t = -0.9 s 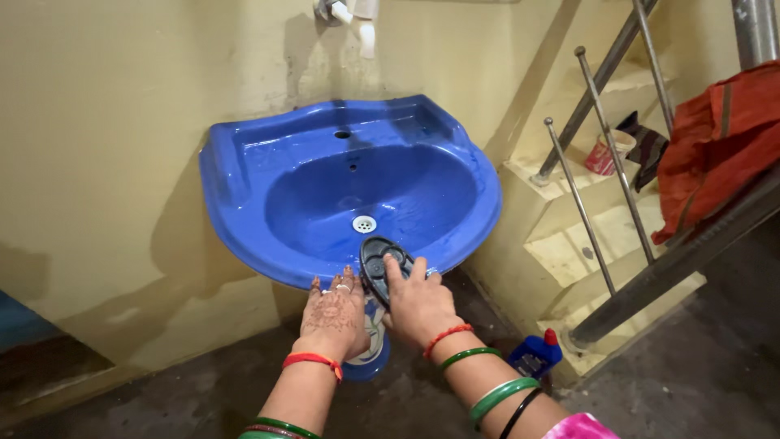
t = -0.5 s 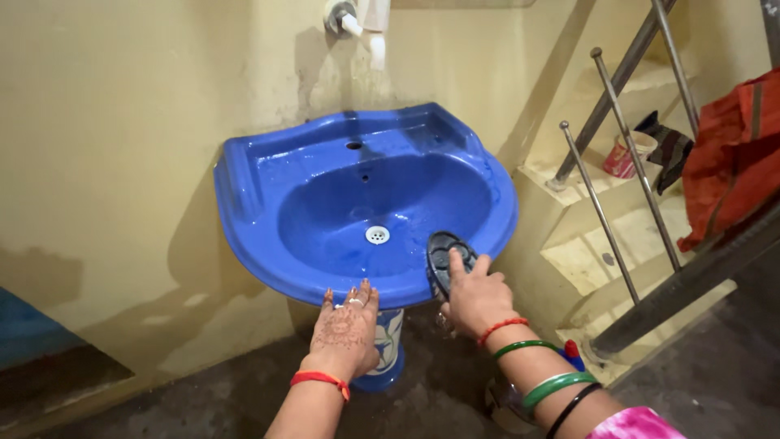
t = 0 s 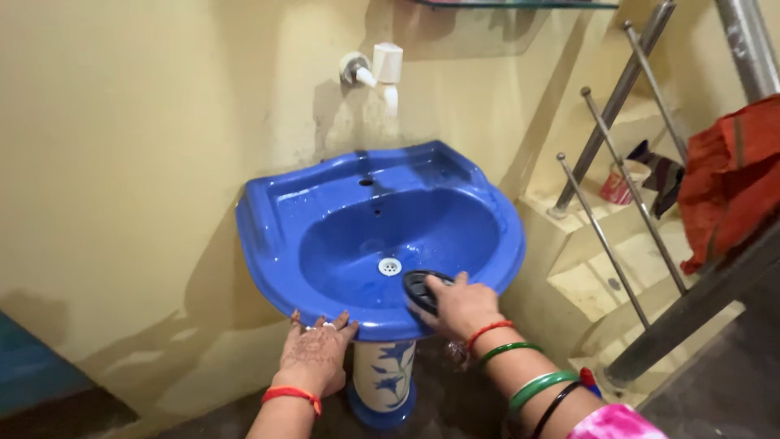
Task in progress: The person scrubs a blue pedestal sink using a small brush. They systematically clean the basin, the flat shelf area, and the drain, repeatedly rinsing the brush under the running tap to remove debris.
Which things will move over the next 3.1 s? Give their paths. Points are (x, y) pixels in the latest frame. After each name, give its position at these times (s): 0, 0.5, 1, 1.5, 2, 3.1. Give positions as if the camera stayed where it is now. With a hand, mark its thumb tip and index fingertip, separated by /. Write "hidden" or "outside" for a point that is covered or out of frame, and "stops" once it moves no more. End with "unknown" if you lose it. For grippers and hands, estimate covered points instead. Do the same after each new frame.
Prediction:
black scrub brush with white bristles: (428, 294) (353, 296) (365, 297) (409, 309) (371, 306) (401, 313)
left hand: (331, 364)/(354, 321) (299, 323)/(328, 299) (287, 303)/(307, 296) (299, 296)/(309, 294) (303, 297)/(311, 293) (310, 306)/(311, 295)
right hand: (412, 309)/(430, 281) (343, 307)/(353, 285) (357, 302)/(370, 298) (419, 309)/(434, 307) (348, 303)/(376, 314) (394, 314)/(412, 316)

